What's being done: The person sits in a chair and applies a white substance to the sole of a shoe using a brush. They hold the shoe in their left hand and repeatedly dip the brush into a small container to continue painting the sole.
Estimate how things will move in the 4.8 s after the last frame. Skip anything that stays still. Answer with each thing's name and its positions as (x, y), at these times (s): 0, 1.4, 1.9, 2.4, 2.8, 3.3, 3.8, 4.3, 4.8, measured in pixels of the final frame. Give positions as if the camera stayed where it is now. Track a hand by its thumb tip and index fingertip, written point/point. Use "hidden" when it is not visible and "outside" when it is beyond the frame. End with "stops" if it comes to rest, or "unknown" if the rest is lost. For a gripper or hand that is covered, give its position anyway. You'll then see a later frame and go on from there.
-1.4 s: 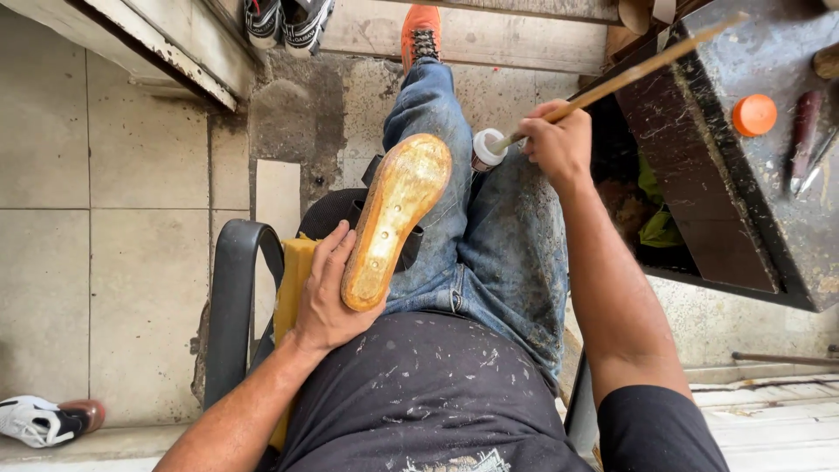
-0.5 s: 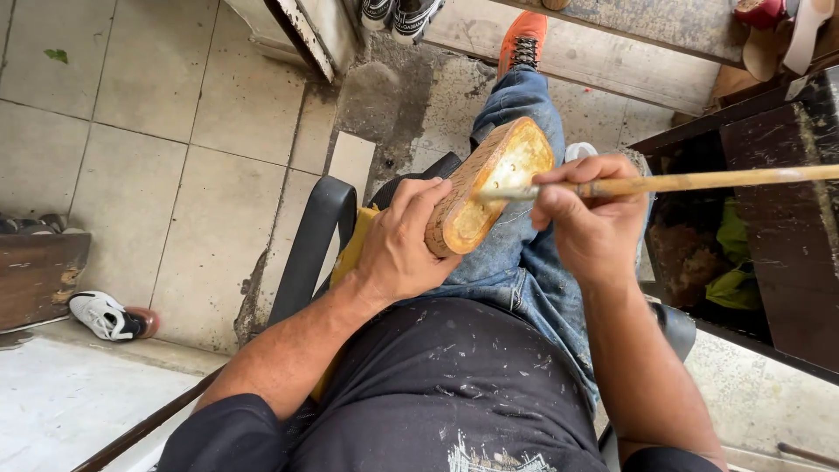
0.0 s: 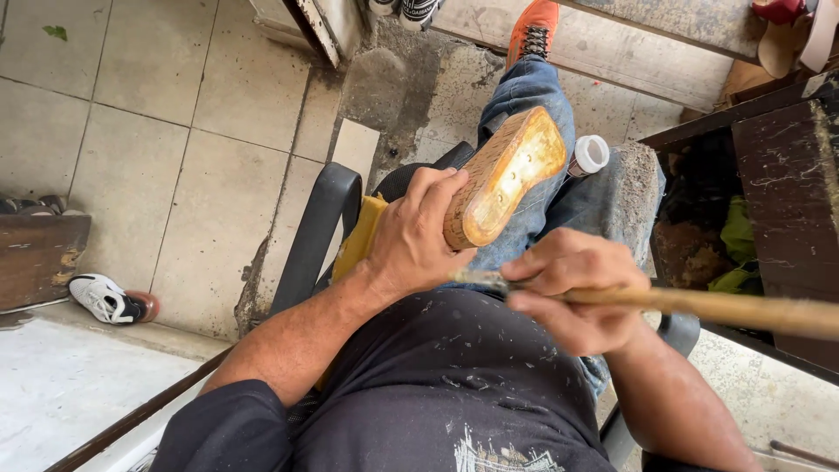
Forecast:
cork wedge shoe with tan sole: (505, 178) (506, 185) (497, 180) (392, 134) (433, 139) (442, 179) (453, 185) (457, 186) (456, 192)
long wooden-handled brush: (662, 300) (689, 271) (680, 350) (784, 163) (718, 123) (741, 161) (669, 148) (635, 95) (650, 94)
left hand: (469, 242)/(465, 180) (470, 248)/(465, 188) (459, 240)/(452, 182) (337, 105)/(336, 58) (400, 71)/(411, 33) (441, 79)/(465, 88) (458, 80)/(475, 88) (466, 84)/(483, 89) (463, 90)/(480, 94)
right hand: (500, 299)/(531, 295) (530, 258)/(559, 269) (503, 332)/(527, 320) (638, 154)/(644, 149) (608, 151)/(615, 150) (680, 145)/(685, 154) (554, 149)/(582, 140) (487, 124)/(508, 119) (527, 78)/(548, 83)

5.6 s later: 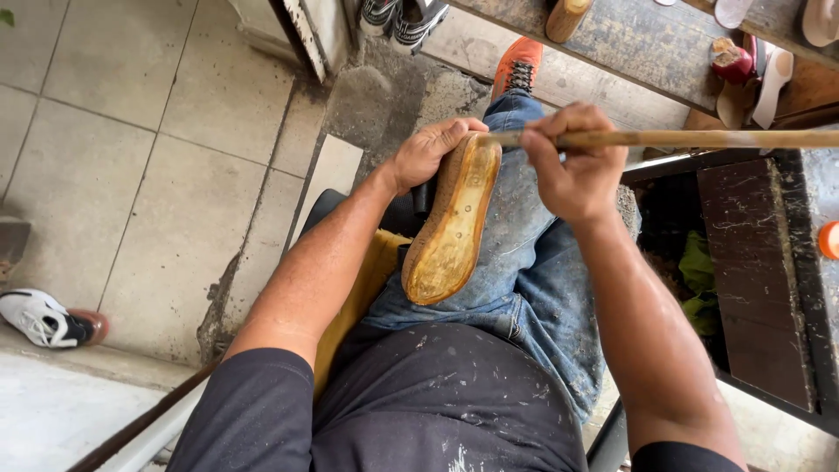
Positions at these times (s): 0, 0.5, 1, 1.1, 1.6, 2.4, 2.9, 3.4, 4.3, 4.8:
long wooden-handled brush: (662, 138) (670, 121) (681, 127) (681, 135) (678, 102) (633, 291) (684, 161) (683, 126) (659, 263) (536, 381)
right hand: (526, 133)/(549, 133) (533, 112)/(564, 113) (564, 122)/(588, 124) (557, 130)/(585, 130) (541, 109)/(567, 113) (483, 217)/(492, 229) (525, 120)/(546, 123) (541, 123)/(568, 126) (531, 256)/(529, 264) (450, 292)/(448, 298)

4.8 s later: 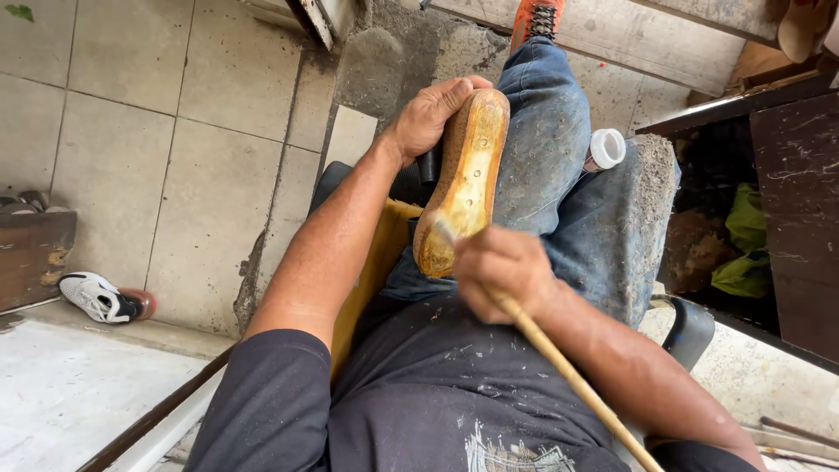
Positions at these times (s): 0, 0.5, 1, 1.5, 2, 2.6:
cork wedge shoe with tan sole: (465, 184) (463, 189) (463, 189) (461, 178) (497, 131) (502, 151)
long wooden-handled brush: (551, 354) (693, 140) (714, 118) (710, 228) (764, 218) (753, 303)
left hand: (466, 83)/(491, 94) (480, 81)/(493, 83) (478, 80)/(493, 83) (452, 72)/(467, 66) (445, 174)/(416, 121) (451, 204)/(444, 147)
right hand: (457, 264)/(456, 270) (519, 98)/(535, 106) (566, 108)/(587, 112) (566, 190)/(568, 190) (639, 181)/(670, 185) (570, 273)/(571, 267)

